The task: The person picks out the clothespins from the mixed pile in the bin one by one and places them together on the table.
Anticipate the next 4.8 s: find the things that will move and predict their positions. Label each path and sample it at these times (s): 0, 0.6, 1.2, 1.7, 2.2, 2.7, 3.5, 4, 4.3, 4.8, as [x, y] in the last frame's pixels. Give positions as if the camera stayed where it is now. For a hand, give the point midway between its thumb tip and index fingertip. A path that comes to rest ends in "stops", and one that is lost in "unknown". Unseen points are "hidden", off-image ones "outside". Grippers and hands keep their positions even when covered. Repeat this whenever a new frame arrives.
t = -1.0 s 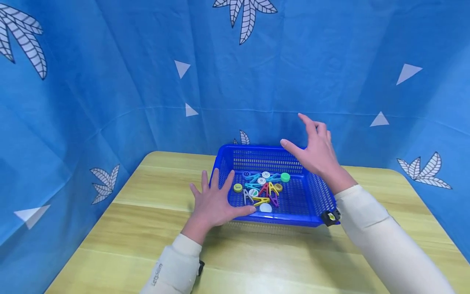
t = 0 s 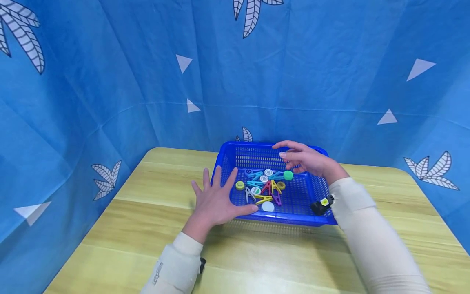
right hand: [278, 150] [278, 166] [279, 182] [279, 183] [279, 186] stops

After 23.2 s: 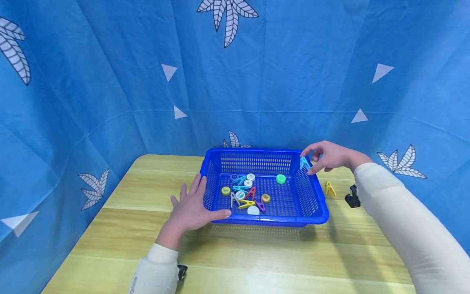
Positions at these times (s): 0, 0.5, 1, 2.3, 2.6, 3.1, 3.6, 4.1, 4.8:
light blue clothespin: [304, 163] [315, 164] [325, 170] [342, 184] [343, 186] stops
right hand: [305, 165] [316, 166] [325, 171] [342, 185] [343, 186] [342, 189] [344, 191] [343, 190] [343, 182]

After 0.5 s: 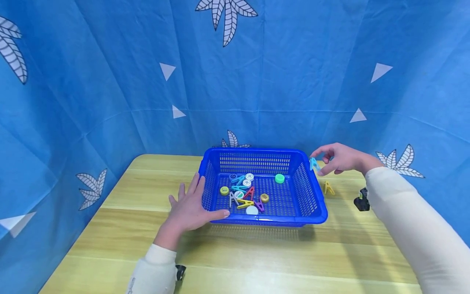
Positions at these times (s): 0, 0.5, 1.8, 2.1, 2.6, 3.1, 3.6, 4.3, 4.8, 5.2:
light blue clothespin: [314, 164] [324, 169] [341, 184] [342, 185] stops
right hand: [314, 165] [324, 171] [341, 185] [342, 186] [341, 188] [342, 190] [342, 190] [342, 182] [336, 174] [327, 169]

